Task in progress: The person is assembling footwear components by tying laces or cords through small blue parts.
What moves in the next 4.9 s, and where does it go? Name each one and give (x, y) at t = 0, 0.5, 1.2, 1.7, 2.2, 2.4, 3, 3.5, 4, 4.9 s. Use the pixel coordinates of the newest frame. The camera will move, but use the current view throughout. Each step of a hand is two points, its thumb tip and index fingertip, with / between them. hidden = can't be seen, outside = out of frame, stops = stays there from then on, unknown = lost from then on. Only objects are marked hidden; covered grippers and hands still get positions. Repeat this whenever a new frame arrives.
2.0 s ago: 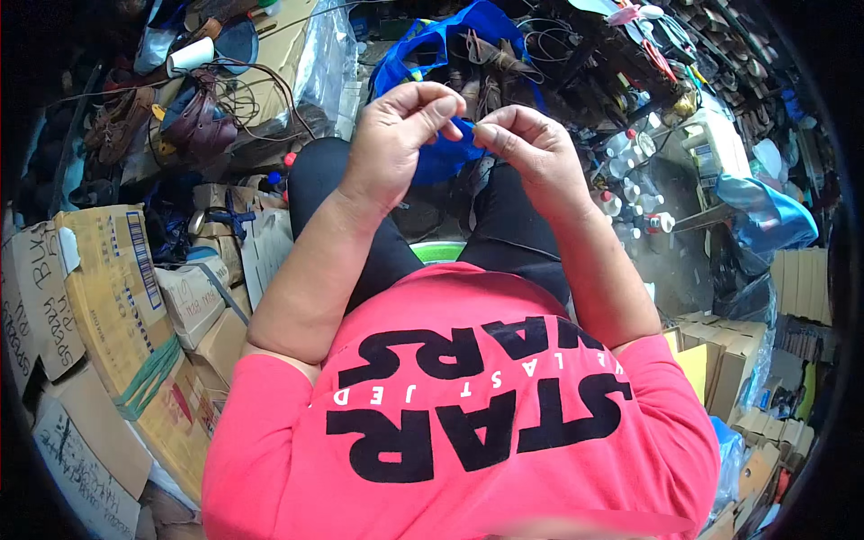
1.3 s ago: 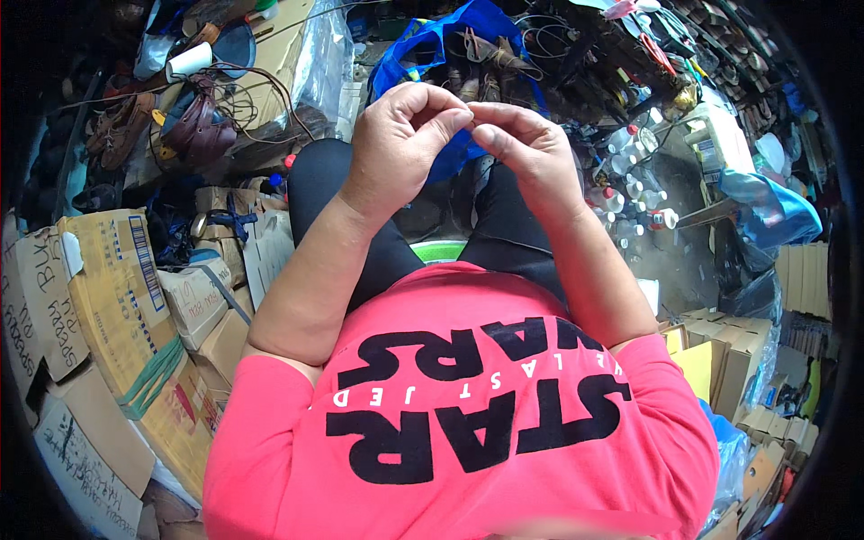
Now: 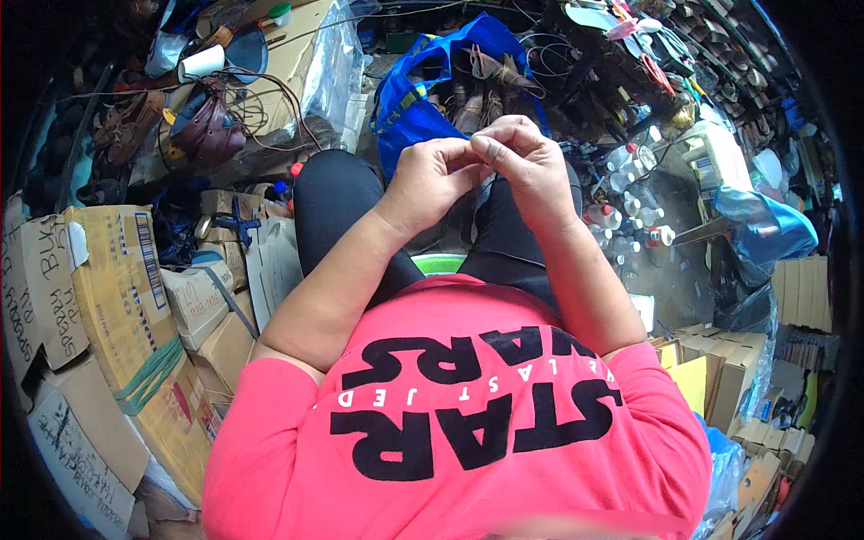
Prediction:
left hand: (486, 175)/(488, 160) (468, 159)/(472, 149) (464, 158)/(468, 146) (461, 160)/(466, 147) (460, 164)/(465, 148) (454, 164)/(457, 148) (464, 152)/(469, 141) (441, 121)/(447, 115) (465, 133)/(462, 135) (465, 134)/(463, 130)

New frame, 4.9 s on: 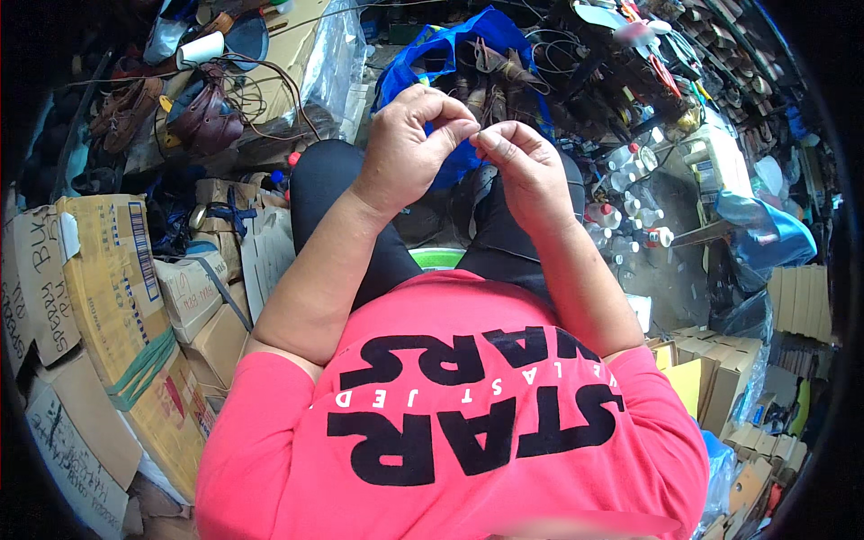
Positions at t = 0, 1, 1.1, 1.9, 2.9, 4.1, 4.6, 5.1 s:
left hand: (471, 127)/(469, 123) (473, 143)/(478, 131) (477, 148)/(482, 135) (474, 147)/(479, 139) (472, 147)/(478, 136) (471, 148)/(472, 138) (474, 156)/(474, 138) (462, 143)/(465, 133)

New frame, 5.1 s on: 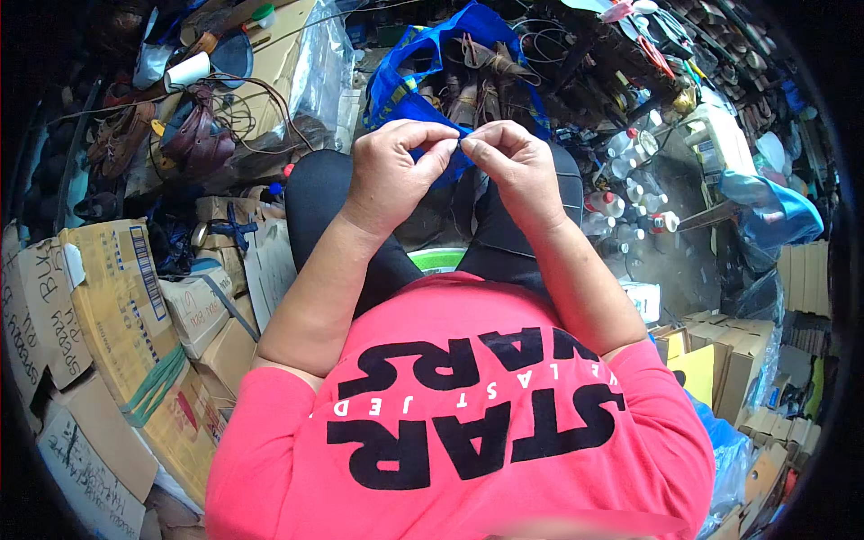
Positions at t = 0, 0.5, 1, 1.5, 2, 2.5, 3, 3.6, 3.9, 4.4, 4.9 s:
left hand: (446, 144)/(449, 133) (444, 143)/(443, 141) (449, 138)/(451, 138) (447, 131)/(452, 125) (446, 135)/(451, 132) (452, 134)/(453, 136) (451, 132)/(453, 132) (452, 135)/(457, 132) (452, 136)/(456, 133) (453, 134)/(451, 135) (447, 125)/(453, 119)
right hand: (468, 143)/(471, 145) (463, 148)/(463, 137) (453, 154)/(450, 148) (458, 143)/(454, 144) (456, 148)/(452, 146) (458, 149)/(453, 146) (461, 145)/(456, 146) (461, 147)/(455, 147) (459, 148)/(454, 148) (459, 145)/(456, 148) (464, 140)/(457, 145)

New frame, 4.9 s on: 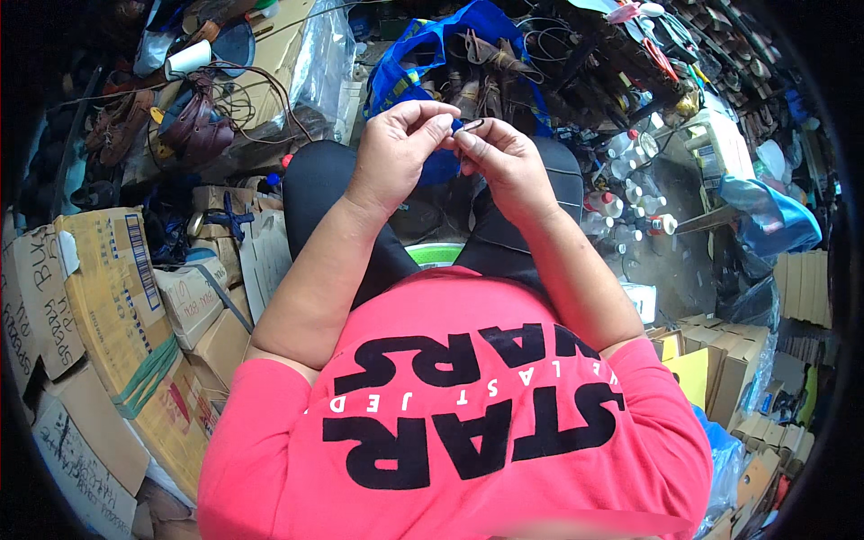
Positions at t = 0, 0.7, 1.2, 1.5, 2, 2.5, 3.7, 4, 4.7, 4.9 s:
thin dark cord: (471, 124) (467, 126) (467, 126) (469, 123) (471, 128) (468, 132) (457, 139) (462, 152) (476, 139) (477, 138)
left hand: (450, 119)/(456, 113) (452, 127)/(456, 124) (453, 129)/(452, 131) (449, 123)/(455, 114) (453, 132)/(458, 125) (456, 134)/(457, 130) (439, 121)/(444, 117) (438, 125)/(445, 123) (464, 137)/(470, 133) (462, 135)/(471, 127)
right hand: (466, 134)/(459, 139) (459, 139)/(454, 139) (464, 135)/(457, 140) (467, 135)/(459, 140) (466, 140)/(458, 140) (466, 143)/(459, 138) (483, 158)/(464, 159) (476, 165)/(474, 146) (483, 150)/(473, 152) (488, 149)/(478, 150)

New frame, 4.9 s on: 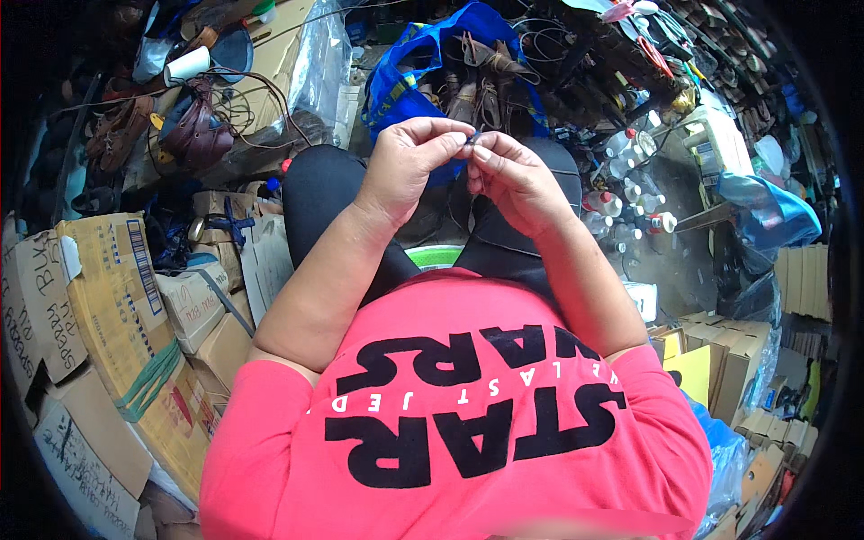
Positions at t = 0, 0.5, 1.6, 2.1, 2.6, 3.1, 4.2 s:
left hand: (459, 136)/(467, 129) (464, 139)/(469, 132) (459, 131)/(459, 130) (458, 132)/(463, 130) (446, 146)/(440, 145) (453, 147)/(446, 149) (459, 138)/(458, 140)
right hand: (485, 149)/(475, 151) (481, 149)/(471, 153) (477, 143)/(469, 144) (474, 142)/(464, 148) (477, 141)/(476, 117) (470, 151)/(474, 139) (471, 145)/(462, 146)

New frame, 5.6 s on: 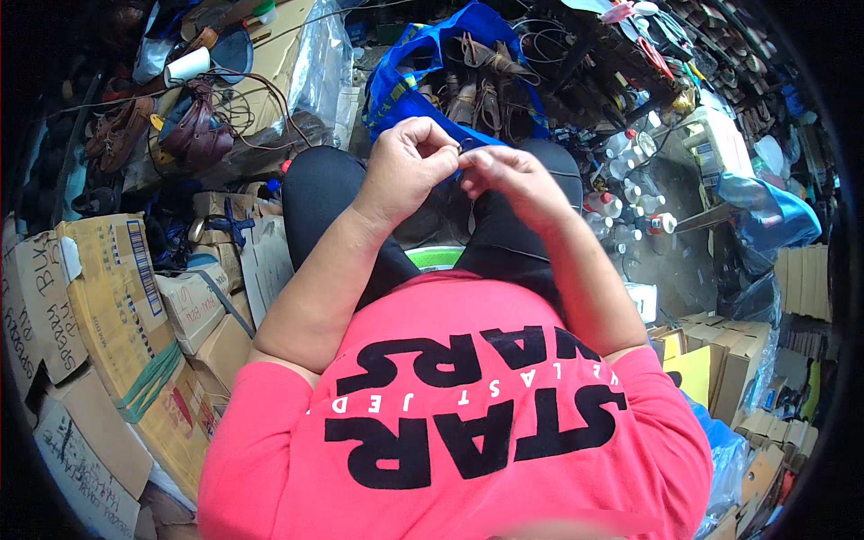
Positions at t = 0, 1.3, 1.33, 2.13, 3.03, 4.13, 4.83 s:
left hand: (455, 151)/(452, 156) (456, 154)/(454, 154) (457, 153)/(455, 153) (458, 146)/(464, 141) (466, 134)/(470, 138) (443, 124)/(453, 110) (458, 134)/(464, 128)
right hand: (483, 157)/(466, 163) (486, 162)/(469, 164) (483, 163)/(468, 166) (473, 163)/(463, 167) (479, 151)/(468, 153) (470, 141)/(458, 147) (477, 142)/(461, 153)

